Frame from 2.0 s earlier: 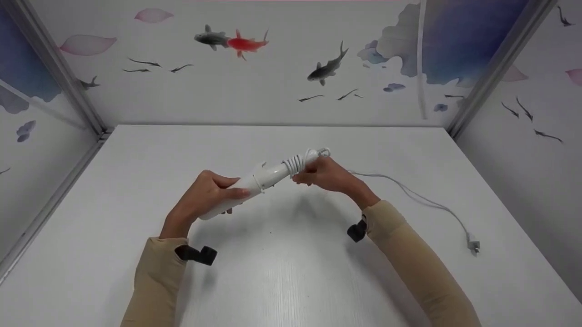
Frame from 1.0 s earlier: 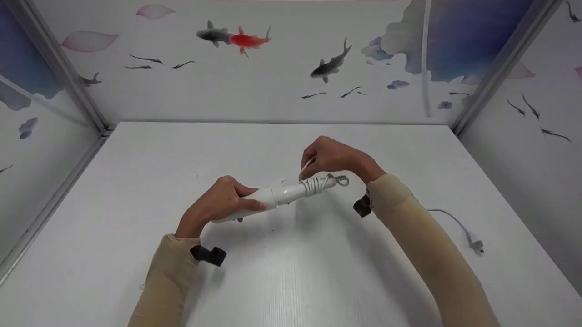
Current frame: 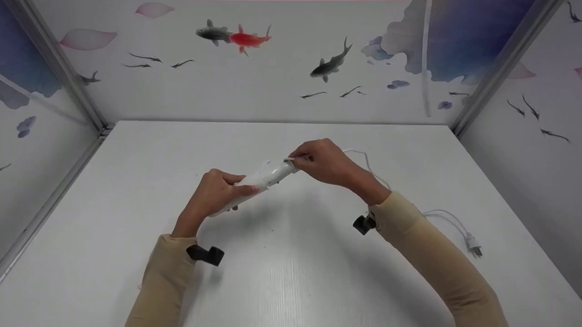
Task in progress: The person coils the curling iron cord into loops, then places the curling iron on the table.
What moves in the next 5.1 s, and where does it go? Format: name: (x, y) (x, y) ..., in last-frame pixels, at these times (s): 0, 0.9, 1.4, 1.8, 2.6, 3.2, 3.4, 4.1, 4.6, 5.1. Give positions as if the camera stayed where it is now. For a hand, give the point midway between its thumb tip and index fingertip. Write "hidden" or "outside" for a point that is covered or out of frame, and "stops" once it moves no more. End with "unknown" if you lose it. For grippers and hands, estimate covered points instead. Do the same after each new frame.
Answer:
white curling iron: (263, 179) (255, 168) (258, 168) (261, 171) (271, 188) (276, 198) (275, 197) (267, 184) (259, 170) (258, 168)
white power cord with plug: (351, 151) (299, 167) (307, 179) (302, 176) (310, 174) (297, 181) (293, 180) (292, 168) (292, 155) (297, 165)
left hand: (258, 185) (248, 175) (250, 176) (252, 179) (264, 193) (268, 201) (267, 201) (258, 189) (249, 178) (250, 178)
right hand: (296, 163) (304, 176) (314, 186) (310, 186) (302, 169) (298, 162) (294, 159) (296, 161) (302, 165) (306, 175)

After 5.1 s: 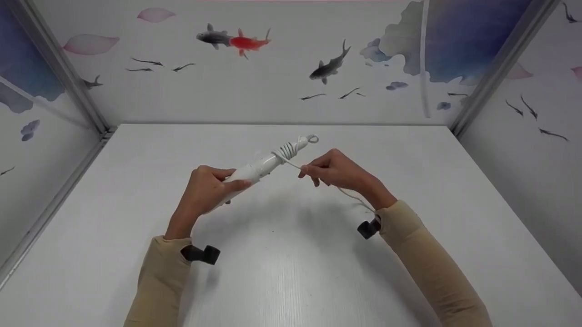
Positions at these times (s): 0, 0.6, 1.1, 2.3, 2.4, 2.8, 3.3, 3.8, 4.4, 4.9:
white curling iron: (258, 170) (259, 169) (260, 170) (275, 199) (276, 200) (274, 199) (267, 187) (255, 168) stops
white power cord with plug: (296, 166) (293, 168) (290, 165) (306, 190) (307, 193) (304, 190) (296, 174) (281, 151) (282, 151) (286, 153)
left hand: (250, 179) (249, 179) (252, 180) (264, 202) (265, 204) (264, 202) (260, 193) (246, 178) stops
right hand: (306, 176) (303, 181) (298, 178) (301, 173) (300, 173) (297, 170) (292, 163) (291, 161) (296, 179) (295, 186)

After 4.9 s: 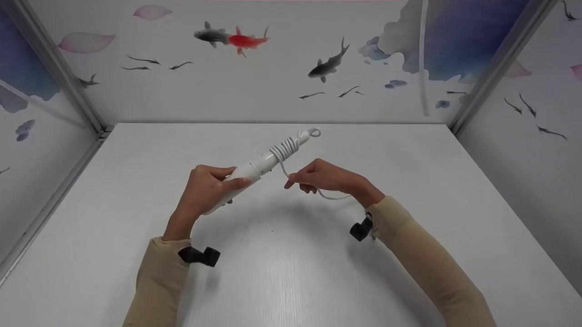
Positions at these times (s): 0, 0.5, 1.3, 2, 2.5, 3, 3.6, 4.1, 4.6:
white curling iron: (258, 168) (260, 171) (270, 187) (277, 203) (272, 197) (264, 185) (263, 186) (259, 173) (257, 170)
white power cord with plug: (285, 153) (288, 155) (302, 176) (308, 197) (302, 189) (289, 175) (287, 178) (285, 159) (283, 153)
left hand: (249, 176) (253, 180) (260, 193) (268, 206) (264, 200) (257, 191) (255, 191) (250, 181) (248, 177)
right hand: (294, 185) (299, 184) (307, 174) (301, 173) (296, 171) (295, 173) (297, 179) (291, 176) (299, 187)

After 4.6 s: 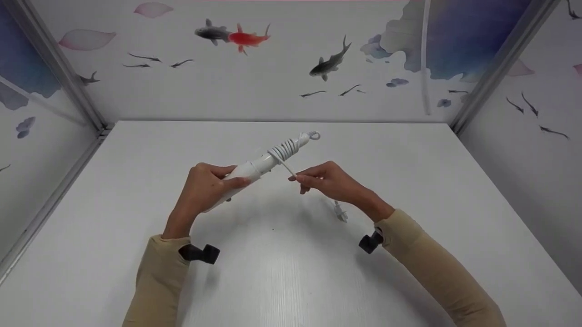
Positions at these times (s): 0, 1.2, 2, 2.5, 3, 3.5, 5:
white curling iron: (258, 168) (268, 180) (277, 199) (278, 206) (273, 199) (267, 190) (264, 175)
white power cord with plug: (285, 152) (298, 167) (308, 193) (309, 201) (303, 193) (291, 185) (290, 165)
left hand: (249, 175) (258, 187) (267, 202) (268, 207) (265, 204) (260, 196) (253, 184)
right hand: (300, 185) (301, 181) (310, 175) (302, 177) (294, 183) (298, 184) (294, 198)

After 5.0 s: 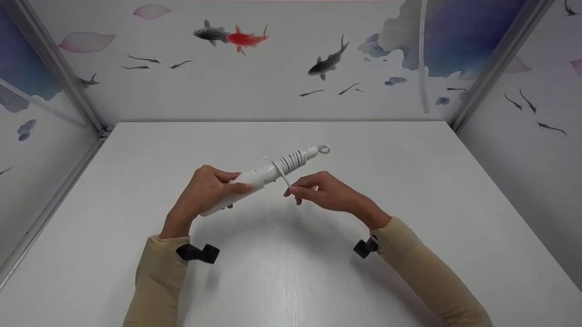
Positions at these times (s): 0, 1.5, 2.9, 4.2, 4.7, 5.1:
white curling iron: (264, 174) (276, 201) (273, 199) (271, 184) (269, 194) (268, 202)
white power cord with plug: (289, 163) (306, 196) (297, 195) (296, 177) (292, 189) (289, 196)
left hand: (253, 184) (265, 202) (266, 203) (265, 190) (264, 198) (260, 204)
right hand: (293, 196) (304, 190) (294, 181) (289, 197) (282, 204) (280, 209)

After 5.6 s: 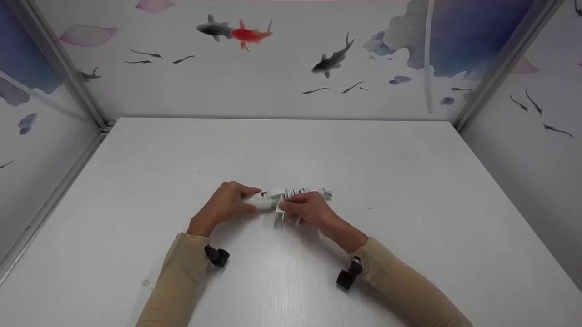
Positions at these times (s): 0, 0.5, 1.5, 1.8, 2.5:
right hand: (285, 206) (289, 200) (289, 200) (291, 196) (290, 201)

